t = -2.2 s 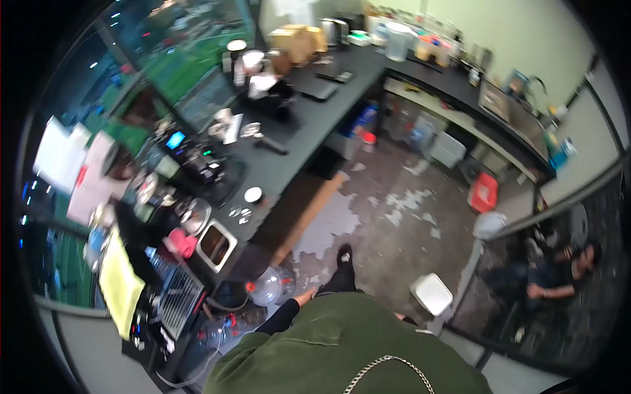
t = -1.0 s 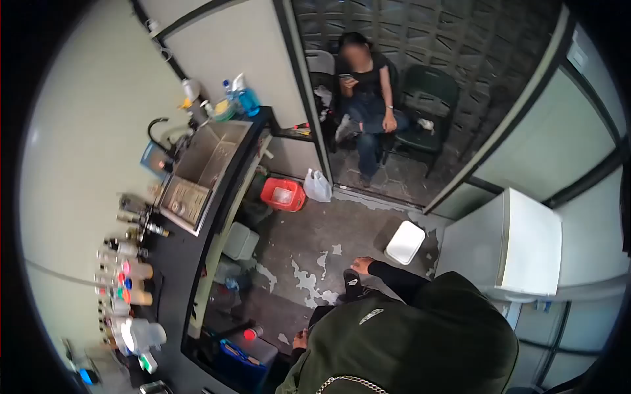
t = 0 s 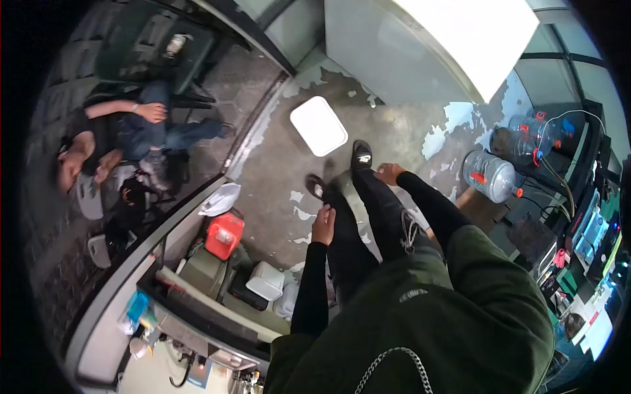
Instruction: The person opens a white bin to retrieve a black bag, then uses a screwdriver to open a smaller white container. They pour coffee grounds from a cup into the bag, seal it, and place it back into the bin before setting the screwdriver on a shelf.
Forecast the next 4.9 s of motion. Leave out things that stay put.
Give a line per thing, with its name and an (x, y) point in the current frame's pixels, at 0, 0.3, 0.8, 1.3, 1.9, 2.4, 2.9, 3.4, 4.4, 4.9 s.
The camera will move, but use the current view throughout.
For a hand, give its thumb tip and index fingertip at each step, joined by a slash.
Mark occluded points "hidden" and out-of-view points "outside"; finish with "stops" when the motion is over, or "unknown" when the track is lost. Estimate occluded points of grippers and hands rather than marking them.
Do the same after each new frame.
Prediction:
white lidded bin: (318, 126) (318, 126) (311, 136) (301, 135) (296, 136) (299, 136) (297, 143) (297, 143) (335, 131) (334, 123)
left hand: (334, 210)/(327, 205) (323, 147)/(319, 143) (334, 119)/(310, 116) (302, 125)/(293, 120) (283, 129)/(275, 124) (284, 133)/(274, 127) (276, 141)/(267, 136) (273, 141)/(268, 135) (324, 158)/(319, 155) (305, 255)/(302, 254)
right hand: (372, 176)/(376, 171) (339, 137)/(344, 132) (338, 136)/(341, 137) (315, 122)/(314, 131) (284, 133)/(301, 133) (291, 134)/(316, 127) (283, 140)/(306, 128) unknown

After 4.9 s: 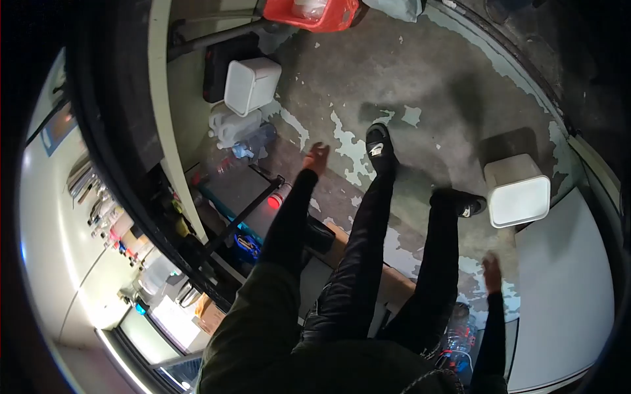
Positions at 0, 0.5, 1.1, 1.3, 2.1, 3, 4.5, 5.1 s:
white storage bin: (252, 85) (254, 82) (269, 95) (291, 103) (331, 119) (339, 206) (458, 202) (457, 203)
white bin lid: (238, 87) (238, 87) (257, 99) (285, 108) (331, 122) (339, 205) (450, 187) (450, 188)
left hand: (326, 152)/(324, 143) (266, 102)/(250, 94) (283, 109)/(275, 100) (316, 125)/(310, 115) (321, 130)/(308, 122) (313, 184)/(307, 179) (438, 205)/(447, 177) (439, 204)/(448, 178)
right hand: (481, 265)/(483, 257) (428, 278)/(444, 276) (422, 234)/(439, 226) (402, 113)/(412, 91) unknown

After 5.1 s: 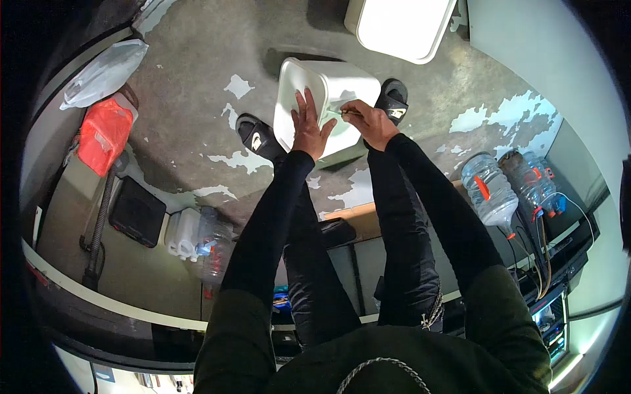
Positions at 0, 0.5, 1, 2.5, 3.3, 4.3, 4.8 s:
white storage bin: (329, 102) (326, 105) (326, 107) (316, 103) (341, 109) (340, 96) (340, 96)
white bin lid: (297, 103) (289, 100) (284, 90) (223, 112) (232, 103) (212, 90) (405, 22)
yellow and black screwdriver: (344, 112) (325, 113) (342, 100) (358, 97) (411, 120) (405, 113) (454, 66)
left hand: (335, 121)/(305, 91) (321, 119)/(296, 94) (296, 101)/(287, 99) (203, 112)/(199, 107) (231, 106)/(226, 104) (180, 127)/(183, 116) outside
right hand: (345, 115)/(343, 106) (329, 114)/(335, 109) (343, 105)/(344, 98) (337, 95)/(359, 92) (387, 117)/(398, 111) (417, 96)/(409, 100) (440, 57)/(440, 52)

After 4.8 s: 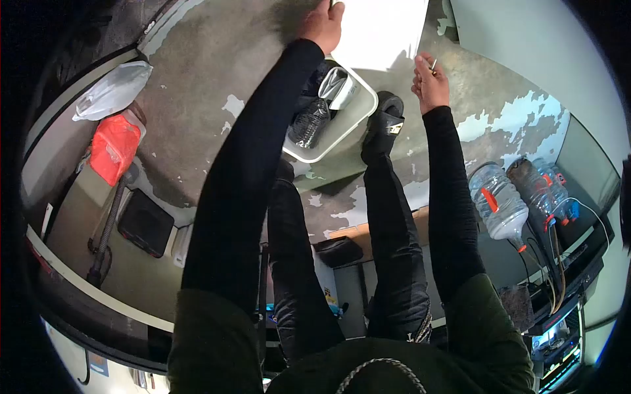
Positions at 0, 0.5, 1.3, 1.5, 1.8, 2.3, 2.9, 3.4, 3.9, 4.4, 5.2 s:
white bin lid: (378, 27) (381, 9) stops
yellow and black screwdriver: (433, 65) (406, 42) stops
black bag: (314, 84) (314, 84) (285, 234) (255, 346) hidden hidden (371, 390) (387, 370) outside outside outside
left hand: (335, 2)/outside (304, 106)/(310, 83) (234, 300)/(212, 247) outside/(175, 350) unknown
right hand: (415, 57)/(418, 53) (400, 56)/(418, 38) (353, 225)/(330, 203) outside unknown

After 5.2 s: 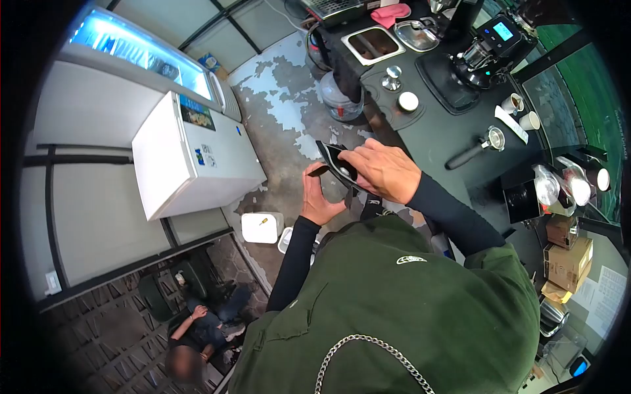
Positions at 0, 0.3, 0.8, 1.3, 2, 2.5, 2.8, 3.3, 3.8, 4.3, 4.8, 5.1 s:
black bag: (340, 169) (343, 149) (311, 96) (309, 73) (300, 84) (316, 75) (301, 82) (302, 82) (308, 82) (406, 196) (429, 357) (426, 386)
paper cup of coffee grounds: (513, 103) (513, 103) (513, 103) (513, 103) (513, 103) (513, 103) (513, 103) (519, 100) (494, 165) (421, 324) (386, 382) outside
small white spoon: hidden hidden hidden (531, 65) (518, 109) (534, 125) (540, 123) (540, 123) hidden hidden hidden hidden
left hand: (346, 197)/(320, 163) (345, 175)/(324, 145) (328, 127)/(321, 109) (309, 89)/(306, 63) (285, 89)/(272, 75) (301, 84)/(292, 60) (286, 88)/(276, 70) (290, 87)/(275, 66) (285, 81)/(278, 58) (397, 188)/(423, 177) (429, 350)/(437, 356) (429, 381)/(441, 388)
right hand: (362, 179)/(345, 155) (370, 150)/(357, 127) (327, 96)/(326, 78) (336, 55)/(351, 46) (512, 111)/(509, 118) (525, 128)/(520, 128) (532, 127)/(536, 136) (510, 98)/(527, 102) (481, 161)/(506, 173) (415, 315)/(428, 328) (381, 377)/(392, 385) (372, 392)/outside

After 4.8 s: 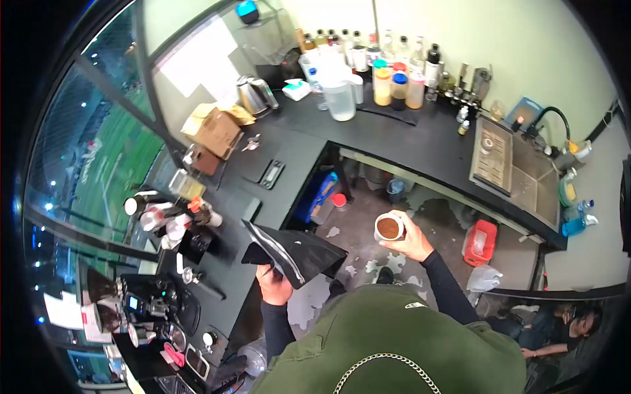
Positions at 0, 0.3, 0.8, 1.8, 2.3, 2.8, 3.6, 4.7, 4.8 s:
black bag: (296, 253) (351, 188) (392, 105) (393, 92) (393, 86) (389, 83) (391, 82) (390, 101) (390, 100)
paper cup of coffee grounds: (388, 229) (427, 209) (438, 132) (428, 130) (424, 134) (424, 134) (424, 134) (424, 134) hidden
left hand: (287, 264)/(285, 252) (343, 194)/(337, 171) (383, 111)/(385, 95) (376, 82)/(381, 78) (391, 100)/(393, 85) (391, 99)/(393, 87) (387, 96)/(388, 89) (386, 113)/(382, 102) (385, 111)/(381, 101)
right hand: (381, 245)/(390, 214) (419, 221)/(431, 196) (428, 140)/(444, 124) (423, 136)/(431, 122) (414, 82)/(412, 80) (397, 78)/(396, 80) (400, 74)/(403, 73) (397, 112)/(396, 104) (401, 110)/(399, 103)

